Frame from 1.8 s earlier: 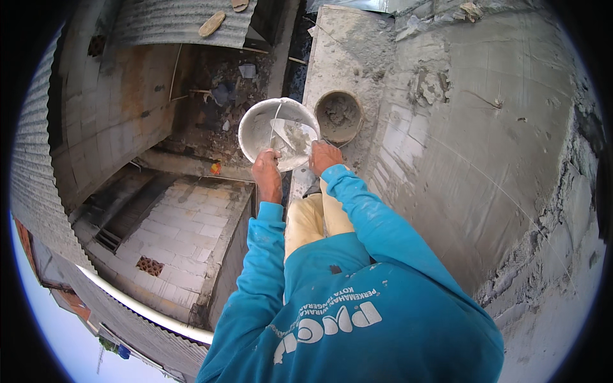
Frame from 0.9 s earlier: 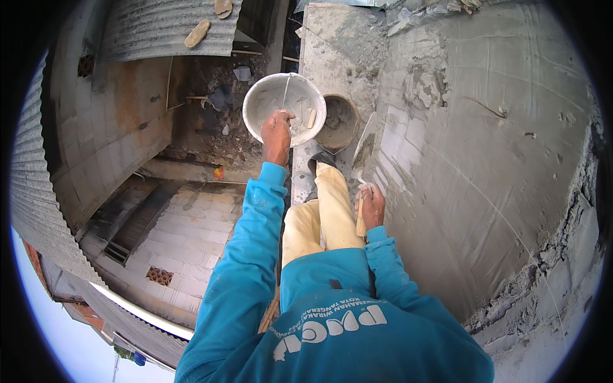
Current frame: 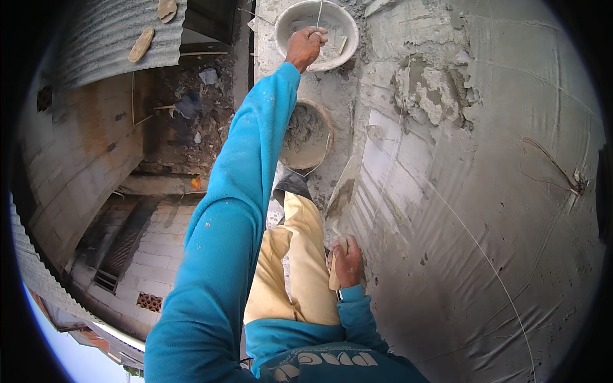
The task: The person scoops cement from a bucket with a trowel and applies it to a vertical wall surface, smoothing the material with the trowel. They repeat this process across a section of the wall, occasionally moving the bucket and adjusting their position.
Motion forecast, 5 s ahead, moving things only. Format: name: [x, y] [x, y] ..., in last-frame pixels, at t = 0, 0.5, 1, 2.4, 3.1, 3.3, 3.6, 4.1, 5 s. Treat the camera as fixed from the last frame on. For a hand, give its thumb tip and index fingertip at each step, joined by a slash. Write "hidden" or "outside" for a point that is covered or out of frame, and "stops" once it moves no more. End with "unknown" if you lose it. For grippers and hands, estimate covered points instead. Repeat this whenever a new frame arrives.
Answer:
wooden-handled trowel: [337, 220] [355, 193] [399, 147] [401, 134] [407, 155] [410, 145] [406, 124] [395, 147] [317, 121]
left hand: [317, 33]/[324, 32] [278, 83]/[273, 76] [253, 253]/[248, 244] [270, 252]/[263, 243] [274, 252]/[267, 243] [275, 251]/[268, 242] [274, 251]/[268, 243] [275, 252]/[269, 243] [279, 155]/[264, 151]
right hand: [334, 243]/[336, 239] [342, 227]/[351, 220] [370, 175]/[387, 166] [389, 144]/[390, 143] [396, 162]/[396, 163] [401, 153]/[402, 155] [396, 130]/[397, 133] [383, 153]/[385, 156] [318, 142]/[323, 135]

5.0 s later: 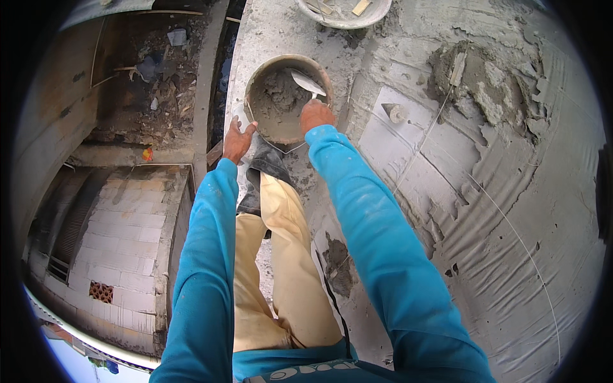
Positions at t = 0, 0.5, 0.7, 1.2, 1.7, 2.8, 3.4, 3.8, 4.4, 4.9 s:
bucket of wet cement: [287, 99] [301, 98] [299, 108] [263, 138] [204, 231] [181, 186] [153, 231] [159, 271] [170, 262] [171, 264]
wooden-handled trowel: [310, 88] [312, 129] [329, 118] [249, 146] [293, 137] [265, 169] [257, 192] [359, 188] [388, 69] [386, 68]
left hand: [255, 124]/[236, 118] [271, 111]/[257, 111] [267, 123]/[253, 119] [203, 140]/[198, 97] [170, 192]/[145, 143] [164, 193]/[145, 160] [151, 246]/[136, 233] [157, 280]/[146, 270] [165, 277]/[154, 263] [168, 283]/[158, 270]
right hand: [307, 114]/[314, 107] [312, 158]/[318, 149] [330, 154]/[337, 136] [276, 190]/[275, 174] [307, 183]/[319, 167] [288, 223]/[299, 207] [282, 205]/[281, 193] [356, 206]/[360, 199] [390, 69]/[386, 74] [377, 72]/[388, 78]

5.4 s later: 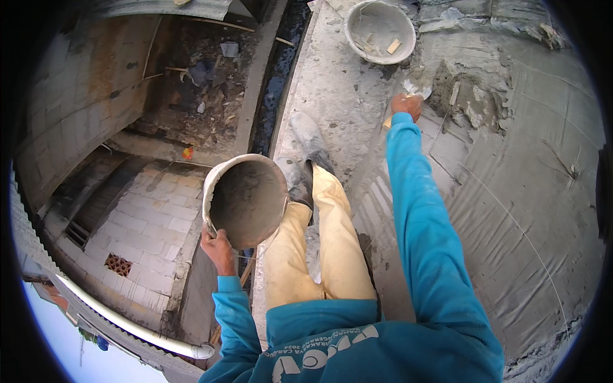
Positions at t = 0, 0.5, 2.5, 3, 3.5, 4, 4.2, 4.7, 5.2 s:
bucket of wet cement: [245, 201] [249, 200] [242, 207] [251, 203] [248, 199] [253, 174] [250, 181] [253, 181] [253, 163]
wooden-handled trowel: [414, 91] [430, 71] [425, 135] [426, 125] [419, 158] [296, 154] [296, 148] [274, 195] [283, 183]
left hand: [220, 230]/[214, 216] [224, 230]/[218, 215] [220, 239]/[210, 222] [226, 233]/[217, 217] [226, 230]/[213, 211] [232, 209]/[211, 183] [229, 214]/[208, 183] [222, 225]/[205, 194] [224, 202]/[208, 182]
right hand: [403, 93]/[412, 98] [416, 87]/[428, 88] [412, 131]/[408, 137] [411, 120]/[411, 125] [402, 168]/[399, 169] [323, 197]/[328, 182] [319, 184]/[318, 173] [307, 230]/[303, 209] [307, 224]/[307, 194]

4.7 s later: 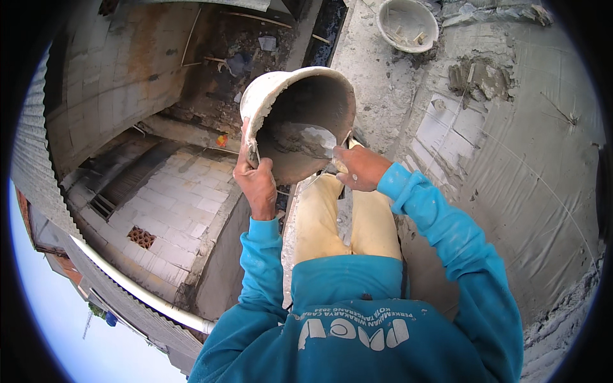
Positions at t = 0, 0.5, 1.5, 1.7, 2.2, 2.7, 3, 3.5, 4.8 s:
bucket of wet cement: [299, 124] [298, 115] [266, 161] [271, 153] [283, 152] [271, 153] [270, 153] [277, 155] [278, 163]
wooden-handled trowel: [314, 144] [322, 137] [416, 120] [420, 104] [437, 91] [439, 85] [442, 89] [440, 93] [434, 109]
left hand: [266, 161]/[254, 132] [268, 146]/[256, 128] [246, 193]/[237, 180] [248, 184]/[240, 172] [257, 179]/[251, 166] [247, 183]/[240, 171] [245, 183]/[239, 173] [252, 183]/[245, 174] [256, 193]/[249, 182]
right hand: [341, 177]/[339, 159] [341, 175]/[343, 150] [419, 130]/[420, 131] [419, 117]/[423, 121] [433, 98]/[436, 104] [433, 94]/[438, 101] [434, 102]/[441, 108] [428, 111]/[439, 110] [425, 113]/[424, 114]

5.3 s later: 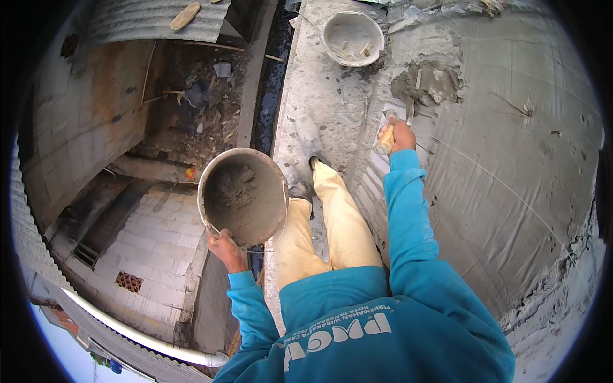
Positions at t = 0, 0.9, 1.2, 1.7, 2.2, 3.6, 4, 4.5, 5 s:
wooden-handled trowel: [397, 120] [404, 113] [393, 112] [418, 109] [409, 120] [418, 111] [415, 117] [393, 106] [398, 109]
right hand: [391, 116]/[388, 120] [392, 117]/[389, 118] [383, 124]/[377, 125] [402, 112]/[401, 124] [392, 127]/[393, 137] [402, 117]/[401, 130] [399, 124]/[398, 135] [378, 111]/[380, 113] [382, 111]/[386, 114]

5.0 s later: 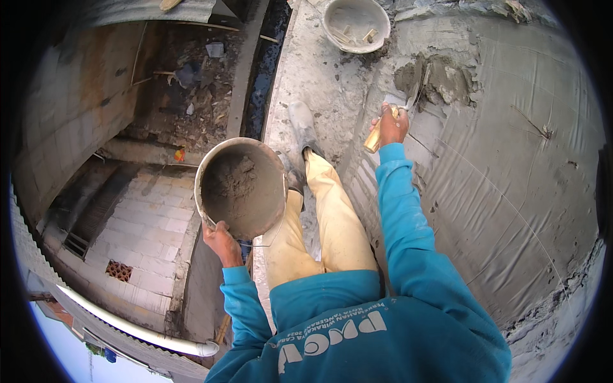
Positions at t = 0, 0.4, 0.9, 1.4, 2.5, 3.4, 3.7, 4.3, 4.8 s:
wooden-handled trowel: [402, 103] [409, 107] [400, 112] [404, 95] [412, 100] [408, 91] [401, 101] [399, 106] [389, 100]
right hand: [385, 104]/[389, 108] [389, 107]/[393, 112] [384, 115]/[385, 118] [387, 93]/[385, 98] [394, 101]/[390, 104] [390, 88]/[386, 92] [381, 94]/[376, 99] [380, 101]/[380, 108] [370, 96]/[375, 102]

